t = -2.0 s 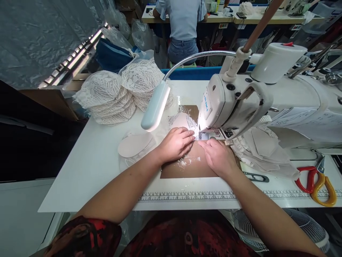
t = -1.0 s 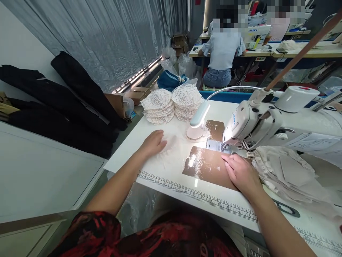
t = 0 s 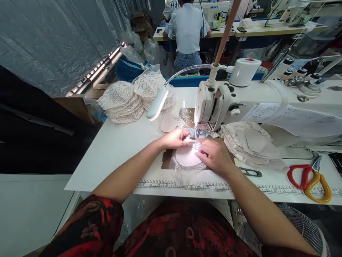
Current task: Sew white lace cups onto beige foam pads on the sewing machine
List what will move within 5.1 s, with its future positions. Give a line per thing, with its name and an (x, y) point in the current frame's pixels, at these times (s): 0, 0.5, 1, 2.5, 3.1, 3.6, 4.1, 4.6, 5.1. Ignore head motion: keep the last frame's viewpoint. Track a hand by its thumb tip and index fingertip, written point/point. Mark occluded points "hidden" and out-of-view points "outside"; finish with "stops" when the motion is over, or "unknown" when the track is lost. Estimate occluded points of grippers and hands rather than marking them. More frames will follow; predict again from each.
white lace cup with beige foam pad: (189, 158) (190, 157) (193, 154) (184, 150) (183, 149) (183, 149) (183, 147) (183, 143) (182, 141)
left hand: (193, 146)/(185, 142) (191, 142)/(185, 140) (192, 140)/(193, 140) (192, 151)/(192, 147) (192, 149)/(191, 146) (192, 150)/(192, 146) (190, 146)/(193, 141) (183, 133)/(180, 130) (182, 137)/(180, 135)
right hand: (198, 152)/(201, 157) (199, 153)/(201, 157) (200, 147)/(199, 147) (205, 145)/(197, 141) (206, 147)/(199, 147) (204, 146)/(197, 146) (204, 145)/(197, 141) (195, 153)/(192, 151) (194, 153)/(192, 150)

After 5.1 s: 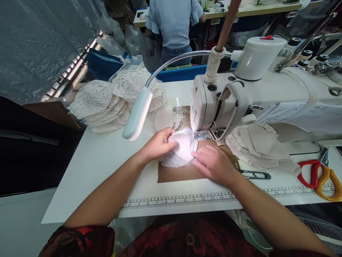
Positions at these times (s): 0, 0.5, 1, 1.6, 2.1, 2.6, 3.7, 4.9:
white lace cup with beige foam pad: (179, 148) (179, 150) (179, 147) (182, 148) (182, 148) (182, 147) (180, 139) (181, 140)
left hand: (179, 145)/(176, 141) (182, 150)/(179, 147) (175, 143)/(175, 135) (186, 152)/(196, 148) (187, 150)/(196, 143) (188, 148)/(195, 142) (188, 149)/(191, 142) (189, 155)/(196, 147)
right hand: (195, 161)/(192, 157) (197, 155)/(197, 154) (199, 153)/(199, 154) (203, 150)/(196, 145) (206, 150)/(196, 144) (205, 148)/(197, 144) (206, 150)/(196, 144) (209, 154)/(197, 146)

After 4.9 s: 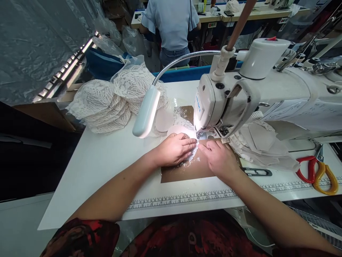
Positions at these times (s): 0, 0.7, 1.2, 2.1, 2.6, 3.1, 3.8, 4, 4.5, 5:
white lace cup with beige foam pad: (183, 140) (183, 138) (182, 138) (182, 139) (182, 138) (182, 134) (181, 130) (180, 129) (179, 131) (180, 137)
left hand: (192, 154)/(198, 146) (191, 151)/(197, 144) (189, 157)/(196, 154) (190, 156)/(196, 153) (194, 151)/(198, 144) (193, 149)/(198, 142) (190, 144)/(196, 137) (190, 143)/(195, 136) (191, 145)/(192, 135) (191, 155)/(189, 140)
right hand: (211, 153)/(199, 146) (211, 152)/(199, 149) (210, 158)/(196, 157) (207, 159)/(197, 158) (206, 159)/(198, 159) (209, 153)/(199, 149) (205, 151)/(196, 146) (196, 162)/(187, 153) (198, 163)/(191, 155) (202, 157)/(204, 160)

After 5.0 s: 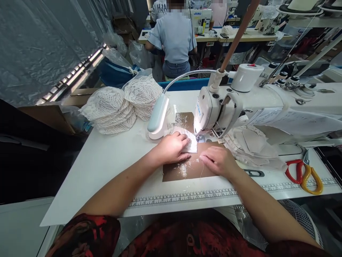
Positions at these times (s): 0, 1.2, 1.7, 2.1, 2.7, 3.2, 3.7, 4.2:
white lace cup with beige foam pad: (182, 139) (180, 146) (184, 153) (186, 151) (186, 149) (185, 146) (183, 141) (182, 139)
left hand: (191, 156)/(189, 142) (188, 140)/(177, 146) (187, 155)/(182, 157) unknown
right hand: (201, 157)/(203, 161) (187, 153)/(190, 143) (202, 171)/(198, 172) (210, 165)/(201, 159) (208, 162)/(200, 159) (208, 160)/(200, 157) (205, 158)/(198, 153) (206, 158)/(199, 152)

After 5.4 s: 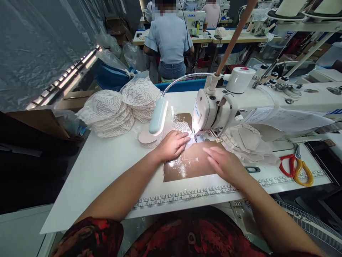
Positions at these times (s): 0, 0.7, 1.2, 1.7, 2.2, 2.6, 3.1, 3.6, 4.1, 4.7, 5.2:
white lace cup with beige foam pad: (179, 137) (185, 165) (185, 169) (181, 173) (182, 172) (183, 173) (185, 177) (183, 175) (185, 180) (191, 171) (188, 158)
small black thread snips: (251, 169) (239, 169) (241, 170) (208, 159) (203, 155) (200, 153) (200, 151) (201, 158) (198, 159) (205, 154) (204, 153)
left hand: (185, 145)/(191, 139) (191, 186)/(199, 185) (185, 157)/(185, 150) (187, 159)/(187, 159) (186, 155)/(185, 157) (186, 159)/(187, 157) (189, 164)/(189, 162) (188, 160)/(189, 160) (193, 165)/(187, 170) (184, 159)/(181, 160) (185, 138)/(188, 138)
right hand: (211, 158)/(203, 150) (243, 174)/(232, 166) (242, 175)/(232, 167) (201, 162)/(195, 153) (195, 162)/(196, 161) (193, 158)/(191, 157) (193, 153)/(195, 158) (198, 161)/(194, 156) (192, 163)/(191, 162) (199, 156)/(201, 157) (204, 154)/(196, 151)

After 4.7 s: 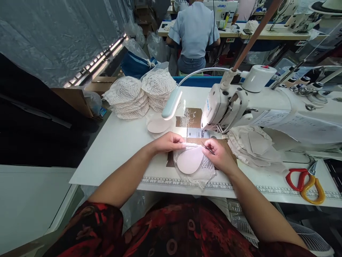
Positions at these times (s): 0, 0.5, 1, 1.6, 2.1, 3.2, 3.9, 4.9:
white lace cup with beige foam pad: (192, 161) (191, 150) (191, 150) (190, 145) (188, 141) (189, 137) (188, 133) (193, 165)
small black thread snips: (208, 148) (207, 148) (204, 149) (205, 149) (204, 149) (203, 155) (203, 151) (208, 151)
left hand: (188, 148)/(185, 150) (192, 131)/(195, 131) (198, 146)/(200, 136) (196, 142)/(201, 137) (196, 141)/(200, 135) (193, 137)/(198, 132) (196, 145)/(201, 140) (188, 158)/(188, 148)
right hand: (202, 149)/(204, 150) (208, 149)/(201, 146) (207, 150)/(202, 141) (207, 150)/(201, 143) (207, 150)/(201, 142) (211, 155)/(200, 145) (208, 151)/(201, 141) (203, 152)/(197, 141)

